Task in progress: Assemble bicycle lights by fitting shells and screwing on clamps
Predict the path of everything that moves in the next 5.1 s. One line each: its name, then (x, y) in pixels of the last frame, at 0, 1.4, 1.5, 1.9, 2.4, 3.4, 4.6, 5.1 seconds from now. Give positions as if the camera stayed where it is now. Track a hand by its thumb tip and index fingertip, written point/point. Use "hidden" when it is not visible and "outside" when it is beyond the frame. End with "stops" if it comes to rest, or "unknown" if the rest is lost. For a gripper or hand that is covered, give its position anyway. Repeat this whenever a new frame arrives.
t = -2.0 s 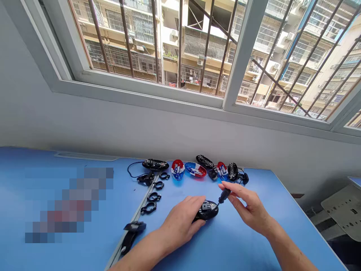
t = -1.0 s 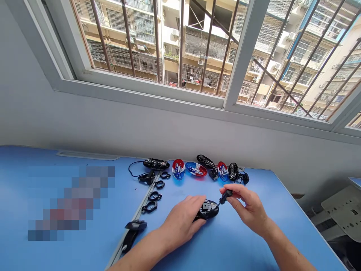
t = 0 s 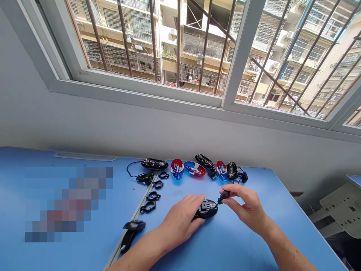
red and blue bicycle light with black base and cable: (205, 209) (205, 209) (205, 209) (205, 209) (205, 210) (205, 210) (204, 217) (205, 229)
left hand: (200, 220)/(208, 202) (200, 220)/(208, 202) (200, 220)/(208, 201) (199, 221)/(207, 202) (200, 222)/(207, 203) (201, 221)/(208, 204) (194, 237)/(208, 218) (192, 248)/(213, 220)
right hand: (226, 199)/(221, 189) (224, 198)/(224, 191) (224, 199)/(224, 192) (225, 197)/(220, 187) (224, 199)/(219, 190) (221, 196)/(221, 188) (224, 187)/(227, 185) (222, 190)/(223, 187)

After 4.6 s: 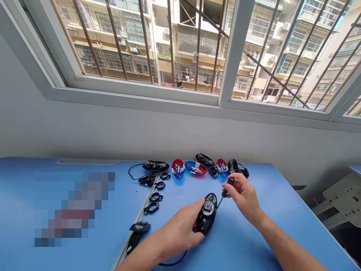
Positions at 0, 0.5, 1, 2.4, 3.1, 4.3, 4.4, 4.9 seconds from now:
black-handled screwdriver: (227, 189) (224, 191) (224, 189) (230, 186) (228, 188) (221, 197) stops
red and blue bicycle light with black base and cable: (206, 215) (208, 226) (207, 224) (205, 215) (205, 217) (205, 215) (205, 214) (208, 210)
left hand: (198, 235)/(210, 215) (196, 245)/(216, 217) (205, 236)/(210, 214) (202, 227)/(209, 209) (202, 225)/(208, 215) (201, 224)/(208, 212) (201, 223)/(209, 210) (203, 220)/(214, 207)
right hand: (224, 184)/(227, 183) (222, 187)/(223, 184) (223, 186)/(225, 182) (232, 176)/(237, 180) (228, 188)/(228, 178) (222, 199)/(220, 187) (223, 200)/(220, 189) (224, 196)/(221, 185)

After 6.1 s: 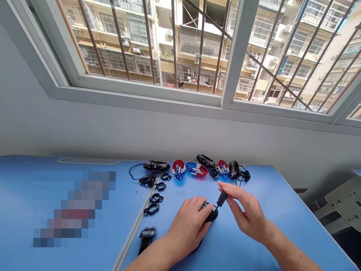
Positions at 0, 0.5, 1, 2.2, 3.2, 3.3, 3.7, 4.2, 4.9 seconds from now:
right hand: (232, 201)/(223, 191) (226, 200)/(221, 191) (226, 199)/(223, 191) (226, 199)/(220, 188) (230, 201)/(218, 190) (230, 202)/(219, 192) (221, 202)/(219, 195) (229, 201)/(219, 191) (228, 202)/(218, 190)

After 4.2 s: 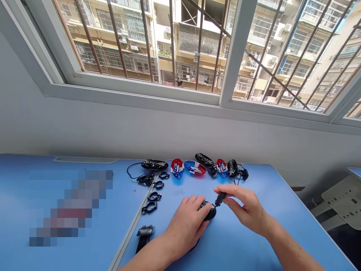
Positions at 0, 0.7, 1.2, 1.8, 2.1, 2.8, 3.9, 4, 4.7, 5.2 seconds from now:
right hand: (227, 199)/(217, 189) (225, 200)/(216, 189) (219, 201)/(220, 197) (226, 202)/(219, 193) (220, 204)/(219, 199) (223, 205)/(216, 198) (223, 207)/(213, 194) (222, 205)/(214, 193) (218, 206)/(216, 203) (220, 207)/(212, 193)

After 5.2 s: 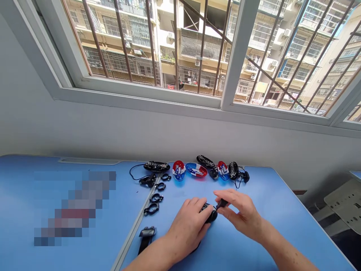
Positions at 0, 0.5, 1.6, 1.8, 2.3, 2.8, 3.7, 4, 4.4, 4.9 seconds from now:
right hand: (221, 208)/(214, 194) (227, 210)/(214, 200) (222, 208)/(213, 195) (227, 206)/(215, 194) (220, 207)/(217, 200) (219, 204)/(218, 200) (221, 209)/(214, 197) (225, 209)/(215, 201) (222, 208)/(215, 201) (221, 201)/(218, 187)

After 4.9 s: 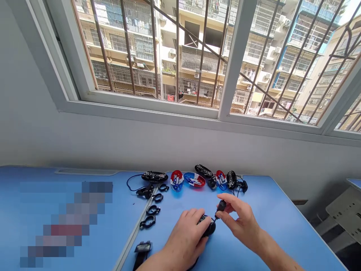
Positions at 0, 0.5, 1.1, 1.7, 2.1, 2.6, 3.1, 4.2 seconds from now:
black-handled screwdriver: (221, 208) (219, 211) (217, 210) (225, 202) (236, 199) (248, 222) (241, 220) (255, 228)
red and blue bicycle light with black base and cable: (207, 226) (208, 225) (207, 226) (207, 225) (206, 224) (204, 222) (204, 217) (207, 225)
left hand: (198, 239)/(211, 226) (197, 238)/(211, 226) (198, 237)/(211, 225) (198, 237)/(211, 225) (199, 238)/(210, 219) (199, 230)/(207, 216) (200, 220)/(205, 211) (195, 213)/(203, 210)
right hand: (220, 211)/(217, 197) (221, 217)/(213, 201) (220, 213)/(213, 200) (226, 203)/(227, 195) (236, 194)/(244, 195) (252, 224)/(253, 222) (238, 226)/(234, 210) (220, 213)/(217, 224)

